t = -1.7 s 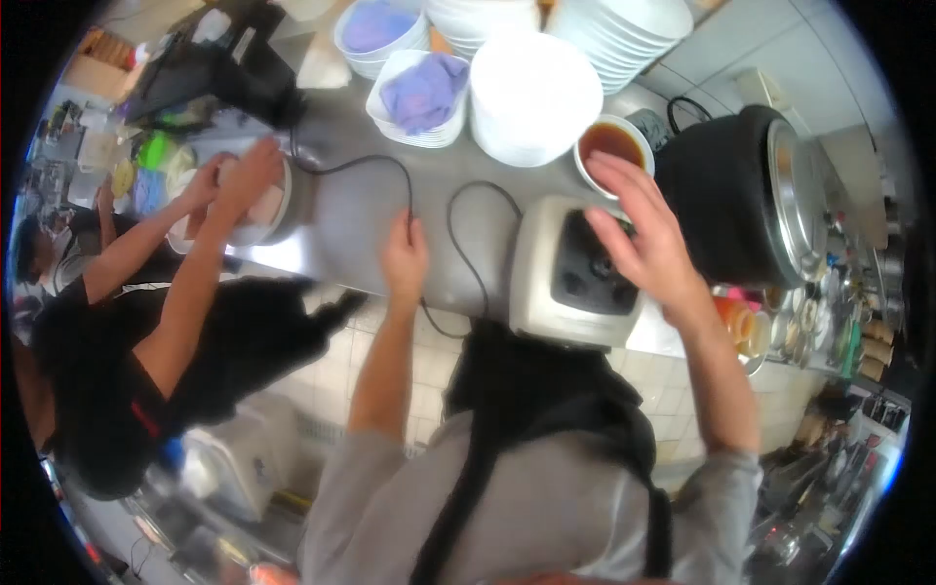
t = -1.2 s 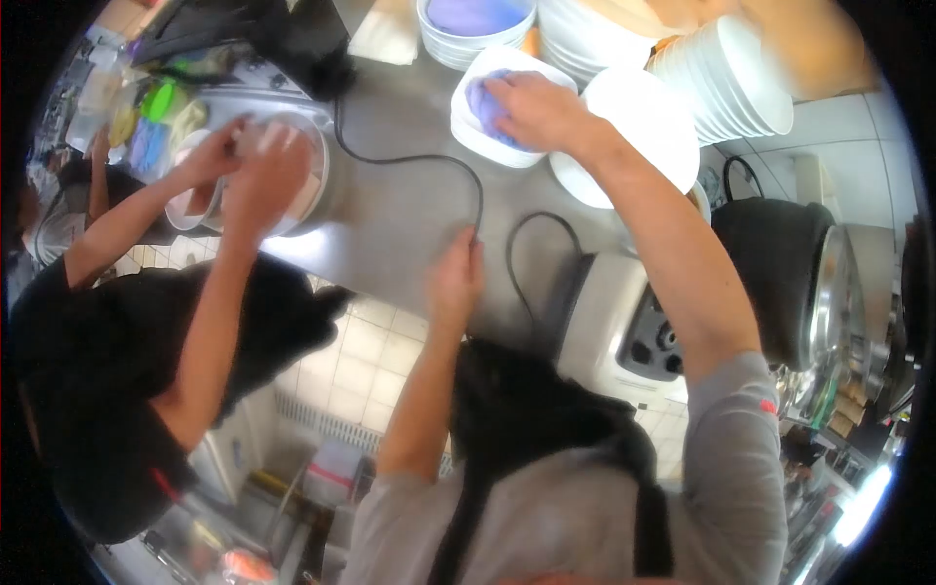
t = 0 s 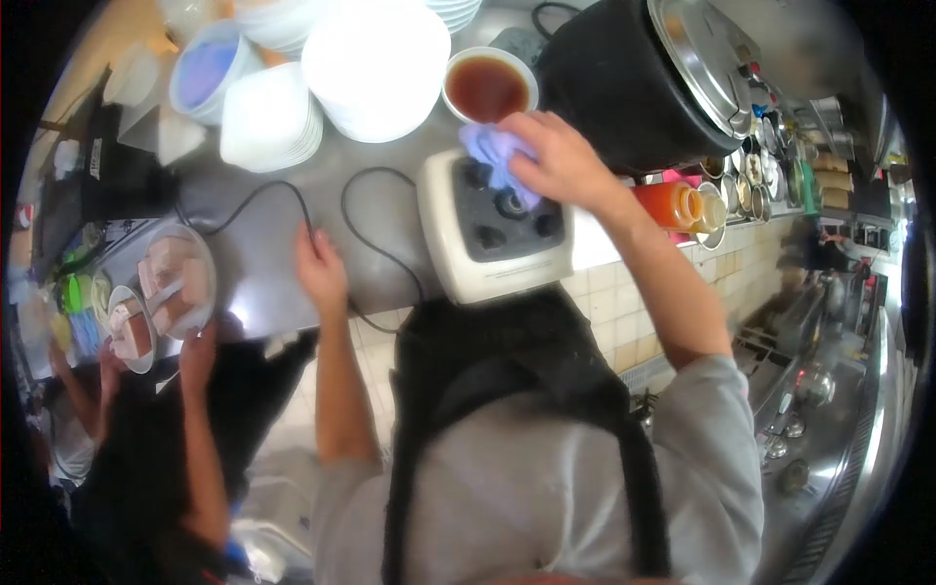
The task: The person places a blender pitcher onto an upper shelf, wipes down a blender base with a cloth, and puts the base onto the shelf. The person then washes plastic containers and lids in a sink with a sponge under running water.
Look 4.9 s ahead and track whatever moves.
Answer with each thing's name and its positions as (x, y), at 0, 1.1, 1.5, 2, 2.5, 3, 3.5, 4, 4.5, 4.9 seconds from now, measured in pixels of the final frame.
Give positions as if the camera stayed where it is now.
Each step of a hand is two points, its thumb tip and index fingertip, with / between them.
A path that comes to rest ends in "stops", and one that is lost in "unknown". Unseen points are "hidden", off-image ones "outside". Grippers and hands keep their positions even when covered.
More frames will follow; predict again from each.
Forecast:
purple cloth: (500, 155) (473, 207) (502, 156) (565, 172) (552, 245) (262, 128) stops
cream blender base with black cord: (496, 224) (496, 224) (496, 224) (496, 224) (496, 224) (496, 224) (496, 224) (496, 221) (511, 226) (516, 220)
left hand: (321, 235)/(309, 224) (322, 236)/(310, 227) (320, 238)/(307, 226) (321, 236)/(308, 226) (319, 238)/(305, 227) (318, 238)/(305, 226) (376, 235)/(342, 216) (420, 218)/(440, 219) (483, 229)/(457, 224) (507, 229)/(486, 218)
right hand: (518, 157)/(503, 131) (518, 217)/(487, 197) (536, 142)/(496, 118) (595, 195)/(570, 175) (573, 240)/(528, 216) (276, 117)/(243, 67) (552, 221)/(572, 169) (549, 220)/(569, 182) (602, 215)/(577, 198) (572, 212)/(542, 209)

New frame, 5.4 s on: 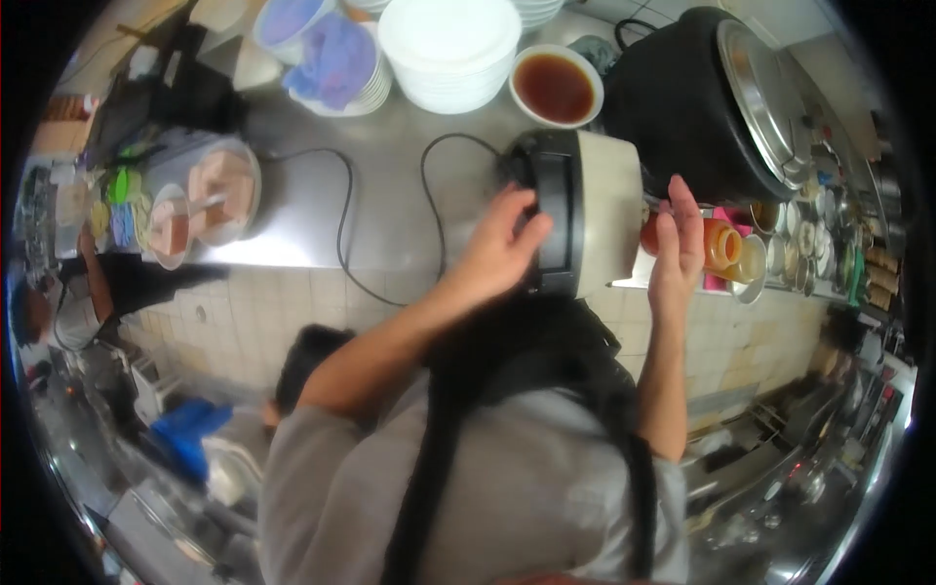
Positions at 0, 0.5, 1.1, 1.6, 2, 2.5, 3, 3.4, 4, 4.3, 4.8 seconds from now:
cream blender base with black cord: (576, 212) (550, 215) (553, 209) (554, 211) stops
left hand: (536, 221)/(529, 200) (451, 149)/(446, 129) (485, 166)/(486, 157) (486, 173)/(489, 164) (490, 180)/(492, 167) (483, 264)/(486, 234) (523, 250)/(519, 253) (513, 186)/(512, 179) (444, 201)/(437, 183) (459, 205)/(463, 186) (481, 200)/(492, 173)
right hand: (664, 214)/(673, 186) (513, 184)/(514, 115) (520, 166)/(513, 103) (529, 158)/(515, 114) (529, 156)/(513, 116) (530, 159)/(514, 120) (520, 149)/(521, 113) (523, 174)/(527, 120) (534, 179)/(519, 127) (532, 177)/(516, 127) (537, 171)/(521, 121)

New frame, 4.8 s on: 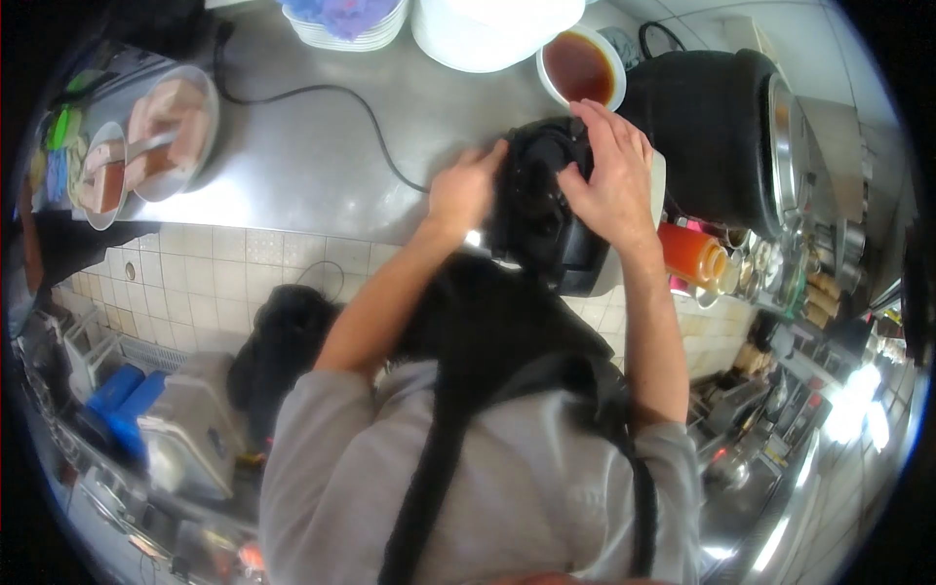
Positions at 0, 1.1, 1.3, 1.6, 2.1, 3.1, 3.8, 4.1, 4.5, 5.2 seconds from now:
cream blender base with black cord: (575, 208) (590, 209) (596, 215) (603, 220) (594, 216) (590, 206) (591, 209) (596, 213) (607, 222) (605, 218)
left hand: (483, 173)/(501, 146) (495, 294)/(496, 283) (540, 282)/(533, 275) (573, 212)/(577, 209) (559, 160)/(564, 135) (503, 177)/(515, 152) (502, 206)/(515, 173) (473, 276)/(482, 258) (583, 227)/(580, 215) (573, 150)/(581, 130)
right hand: (581, 164)/(581, 108) (583, 158)/(588, 108) (584, 162)/(589, 113) (589, 164)/(600, 115) (584, 182)/(594, 118) (594, 162)/(600, 110) (597, 162)/(605, 111) (597, 165)/(604, 116) (602, 167)/(611, 120) (616, 175)/(625, 127)

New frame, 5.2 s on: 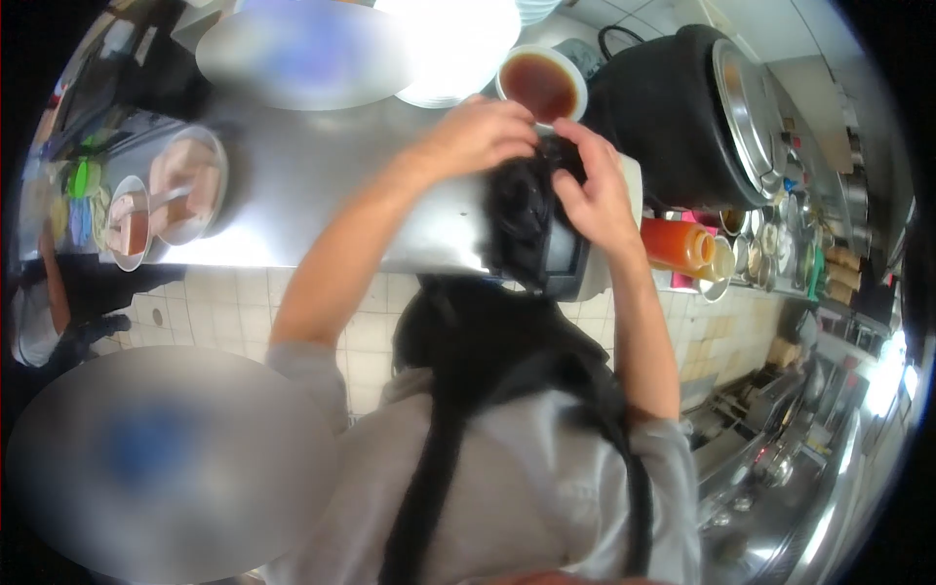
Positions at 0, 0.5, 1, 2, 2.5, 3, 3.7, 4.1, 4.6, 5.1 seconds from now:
cream blender base with black cord: (565, 218) (557, 217) (577, 220) (586, 217) (526, 219) (495, 219) (492, 217) (501, 208) (626, 344) (741, 398)
left hand: (526, 161)/(531, 141) (533, 161)/(516, 150) (588, 168)/(554, 139) (587, 174)/(557, 145) (468, 178)/(453, 167) (441, 178)/(451, 174) (405, 197)/(421, 181) (382, 227)/(390, 191) (465, 349)/(465, 312) (601, 367)/(607, 336)
right hand: (565, 175)/(563, 129) (572, 175)/(569, 128) (597, 186)/(598, 139) (635, 250)/(629, 223) (588, 256)/(597, 210) (580, 207)/(560, 195) (572, 196)/(548, 182) (629, 220)/(617, 167) (740, 445)/(781, 397) (780, 478)/(818, 441)

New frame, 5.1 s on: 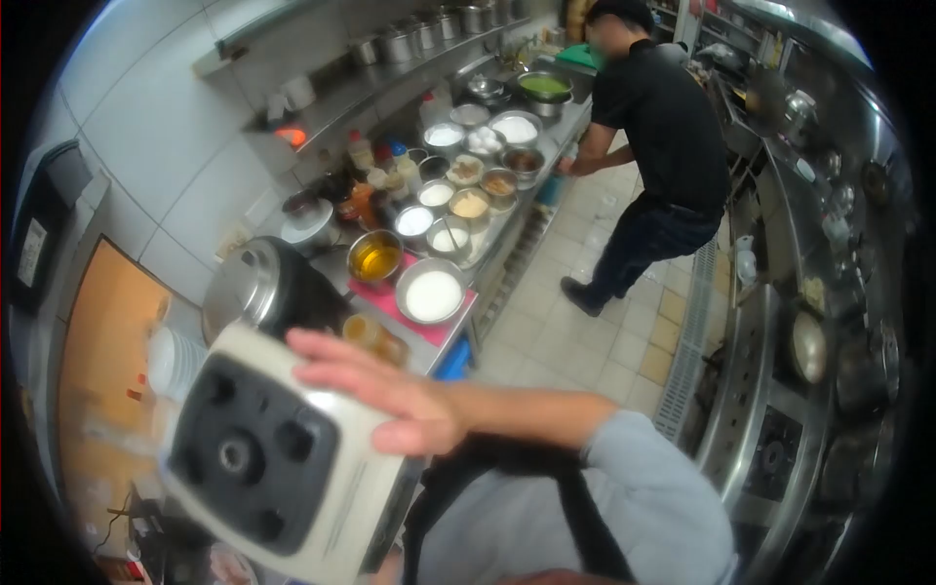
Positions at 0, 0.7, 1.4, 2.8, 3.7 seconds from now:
cream blender base with black cord: (288, 461) (340, 295) (449, 61) outside outside
left hand: (334, 505)/(339, 482) (333, 396)/(350, 366) (337, 125)/(372, 85) outside outside
right hand: (381, 445)/(300, 368) (509, 268)/(452, 176) (546, 108)/(534, 30) outside outside

